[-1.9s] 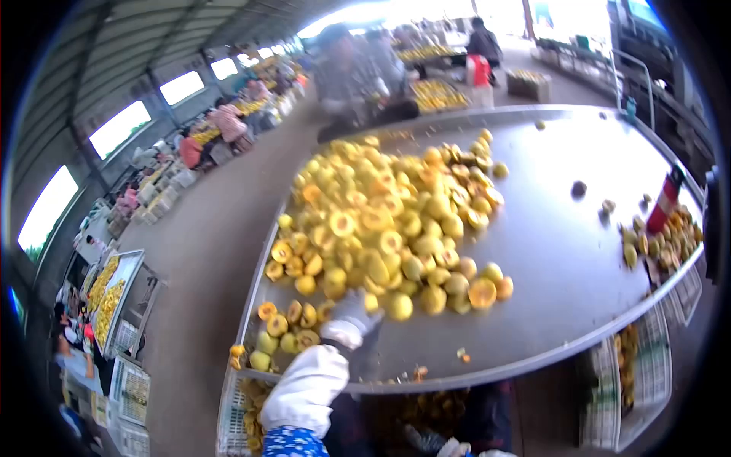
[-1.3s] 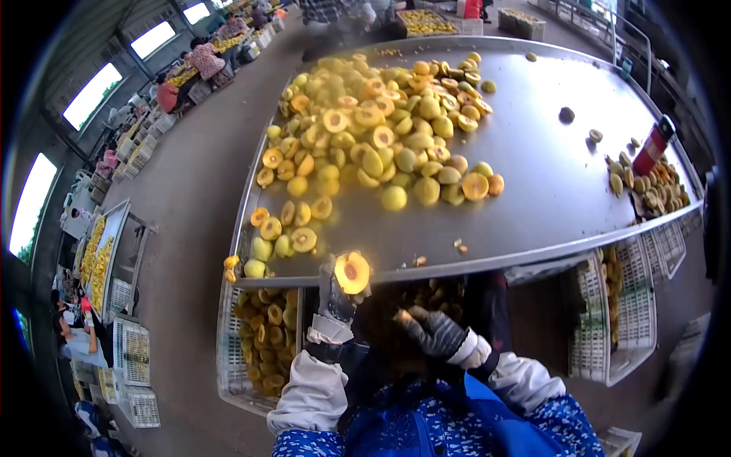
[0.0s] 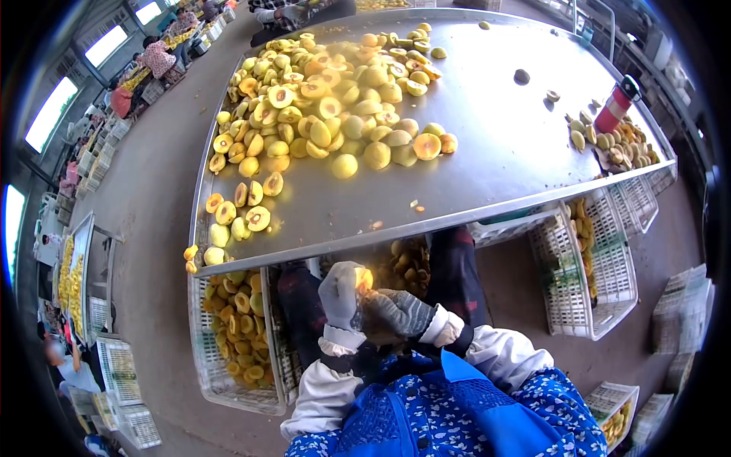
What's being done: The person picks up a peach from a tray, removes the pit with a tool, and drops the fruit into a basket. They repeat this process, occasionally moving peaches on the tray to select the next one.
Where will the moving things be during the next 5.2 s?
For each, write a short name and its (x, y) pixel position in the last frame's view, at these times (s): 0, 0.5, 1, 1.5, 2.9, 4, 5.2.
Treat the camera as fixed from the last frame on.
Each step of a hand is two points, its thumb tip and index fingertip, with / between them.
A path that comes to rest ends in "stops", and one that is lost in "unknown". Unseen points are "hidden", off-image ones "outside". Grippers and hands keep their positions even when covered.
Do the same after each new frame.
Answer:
pitting knife: (368, 292) (365, 299) (386, 320) (375, 330) (378, 286) (366, 288) (379, 330)
yellow peach half: (362, 279) (361, 278) (379, 300) (371, 308) hidden hidden hidden
yellow peach half: (344, 166) (344, 166) (344, 166) (344, 166) (332, 178) (356, 277) (349, 283)
left hand: (350, 268)/(360, 272) (344, 261)/(359, 261) (373, 283)/(386, 291) (344, 284)/(370, 289) (332, 158)/(341, 171) (324, 265)/(350, 262) (318, 263)/(357, 270)
right hand: (377, 301)/(361, 305) (376, 290)/(369, 316) (385, 313)/(380, 335) (380, 312)/(372, 339) (384, 290)/(375, 294) (373, 294)/(360, 294) (376, 322)/(378, 341)

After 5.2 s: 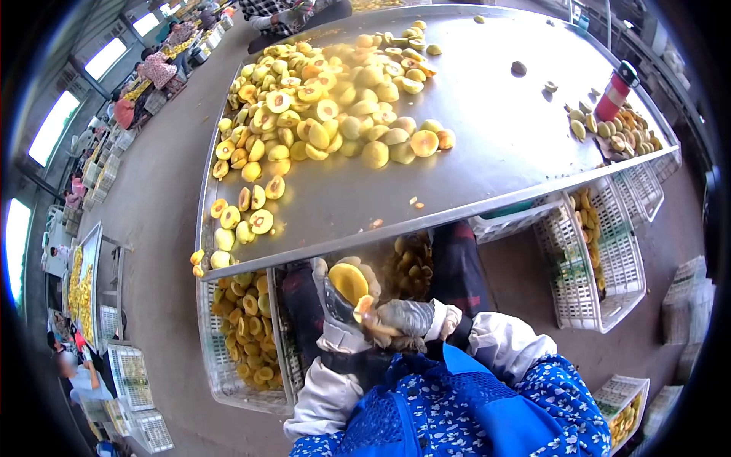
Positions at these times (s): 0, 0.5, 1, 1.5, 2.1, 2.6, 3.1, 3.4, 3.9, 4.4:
pitting knife: (378, 327) (372, 284) (373, 282) (374, 279) (344, 260) (355, 272) (367, 281) (374, 287) (384, 295) (383, 298)
yellow peach half: hidden hidden (318, 133) (309, 179) (335, 260) (349, 261) (370, 263) (388, 284) (368, 277) (369, 268)
yellow peach half: hidden hidden hidden (354, 195) (441, 160) stops
left hand: (317, 262)/(354, 268) (253, 291)/(238, 291) (336, 131)/(316, 125) (295, 172)/(307, 168) (308, 248)/(331, 236) (318, 249)/(341, 244) (356, 243)/(372, 252) (383, 269)/(392, 276) (343, 257)/(372, 253) (340, 252)/(370, 246)
right hand: (374, 318)/(377, 337) (381, 289)/(372, 295) (381, 318)/(371, 307) (381, 284)/(373, 282) (362, 278)/(349, 260) (366, 282)/(359, 276) (382, 286)/(373, 294) (390, 305)/(385, 307) (384, 279)/(371, 299) (391, 288)/(372, 307)

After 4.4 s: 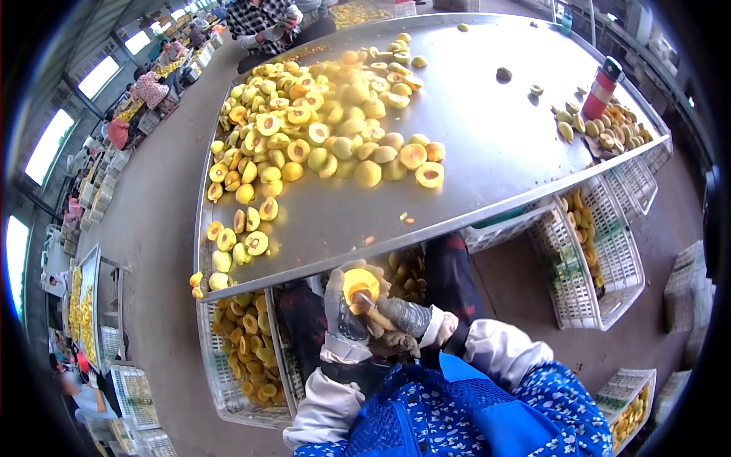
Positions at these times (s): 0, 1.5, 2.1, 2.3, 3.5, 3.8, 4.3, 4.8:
pitting knife: (376, 314) (367, 273) (366, 292) (369, 294) (384, 309) hidden hidden hidden
yellow peach half: (368, 174) (335, 260) (352, 280) (356, 283) (373, 305) (367, 288) (380, 298) (379, 301)
left hand: (333, 272)/(361, 265) (310, 239)/(338, 239) (331, 273)/(340, 269) (336, 273)/(345, 272) (362, 278)/(372, 299) (348, 272)/(361, 276) (365, 275)/(379, 287) (365, 278)/(376, 288)
right hand: (383, 305)/(366, 323) (378, 291)/(369, 282) (365, 306)/(364, 295) (371, 316)/(376, 298) (381, 312)/(390, 319) (374, 312)/(372, 321) (381, 313)/(381, 324) (382, 306)/(390, 330)

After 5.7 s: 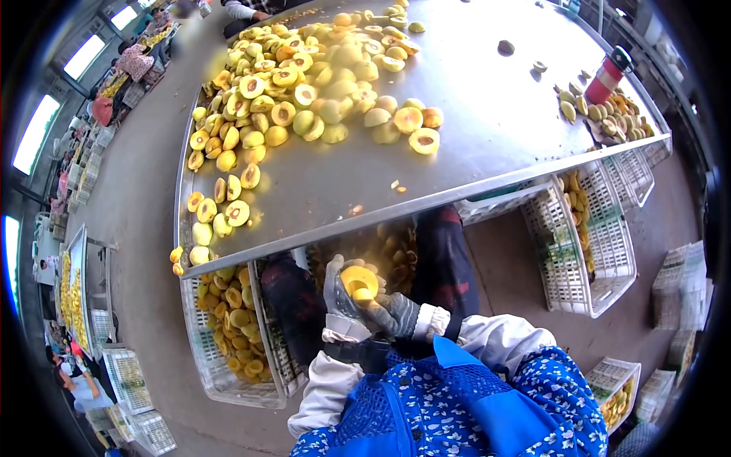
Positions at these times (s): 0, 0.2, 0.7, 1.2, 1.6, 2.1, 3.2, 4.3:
pitting knife: (369, 305) (371, 325) (361, 275) (366, 274) (375, 272) (340, 264) (363, 283) hidden
yellow peach half: (424, 141) (424, 141) (424, 141) (435, 153) (327, 178) (329, 260) (361, 274) hidden
left hand: (336, 258)/(359, 264) (324, 260)/(344, 262) (261, 218)/(238, 202) (443, 154)/(433, 133) (315, 160)/(339, 159) (299, 251)/(321, 238) (329, 250)/(361, 259) (452, 112)/(446, 89)
right hand: (371, 310)/(367, 316) (367, 325)/(367, 319) (369, 278)/(365, 285) (375, 292)/(365, 281) (381, 277)/(377, 276) (346, 279)/(353, 272) (376, 295)/(369, 304) (367, 302)/(356, 278)

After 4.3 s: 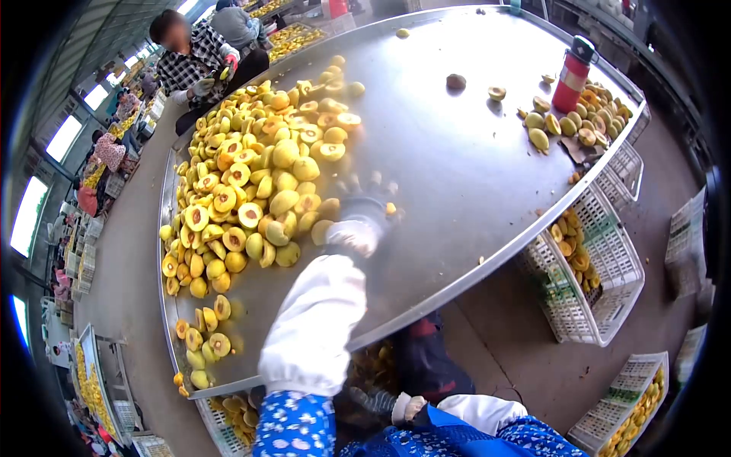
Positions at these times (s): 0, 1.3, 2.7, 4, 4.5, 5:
pitting knife: hidden (339, 395) (340, 410) (323, 420) (330, 423) (348, 419)
reddish orange peach piece: (389, 209) (273, 381) (299, 394) (316, 402) (326, 406) (332, 393)
left hand: (400, 209)/(389, 180) (247, 388)/(267, 376) (254, 397)/(300, 386) (280, 400)/(323, 400) (293, 399)/(337, 412) (287, 396)/(331, 389)
right hand: (359, 405)/(343, 386) (345, 407)/(339, 402) (339, 421)/(349, 409) (330, 423)/(329, 429) (337, 421)/(341, 431) (343, 402)/(344, 424)

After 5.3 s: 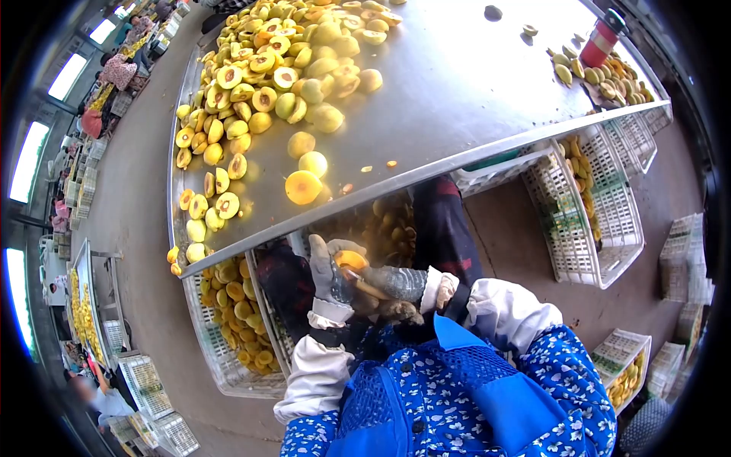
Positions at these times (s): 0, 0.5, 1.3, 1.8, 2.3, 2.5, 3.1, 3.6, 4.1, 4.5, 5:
pitting knife: (365, 287) (375, 264) (381, 220) (394, 207) (367, 215) (363, 248) (352, 263) (344, 260) (342, 259) (341, 261) (347, 263)
reddish orange peach piece: (351, 262) (257, 270) hidden hidden hidden hidden hidden hidden hidden hidden hidden
orange peach half: (303, 186) (303, 186) (314, 187) (367, 230) (337, 251) (322, 257) (334, 261) (335, 257) stops
left hand: (307, 238)/(352, 250) (231, 262)/(253, 259) (319, 195)/(307, 171) (343, 247)/(333, 217) (305, 241)/(341, 238) (292, 244)/(318, 236) (309, 253)/(323, 239) (312, 249)/(322, 236) (314, 245)/(324, 234) (312, 250)/(320, 237) (322, 253)/(319, 239)
right hand: (368, 268)/(376, 303) (376, 240)/(353, 259) (369, 230)/(367, 219) (384, 232)/(361, 213) (361, 232)/(369, 199) (368, 256)/(365, 255) (360, 308)/(350, 270) (348, 270)/(345, 273) (352, 267)/(345, 281) (349, 293)/(341, 275) (353, 278)/(344, 275)

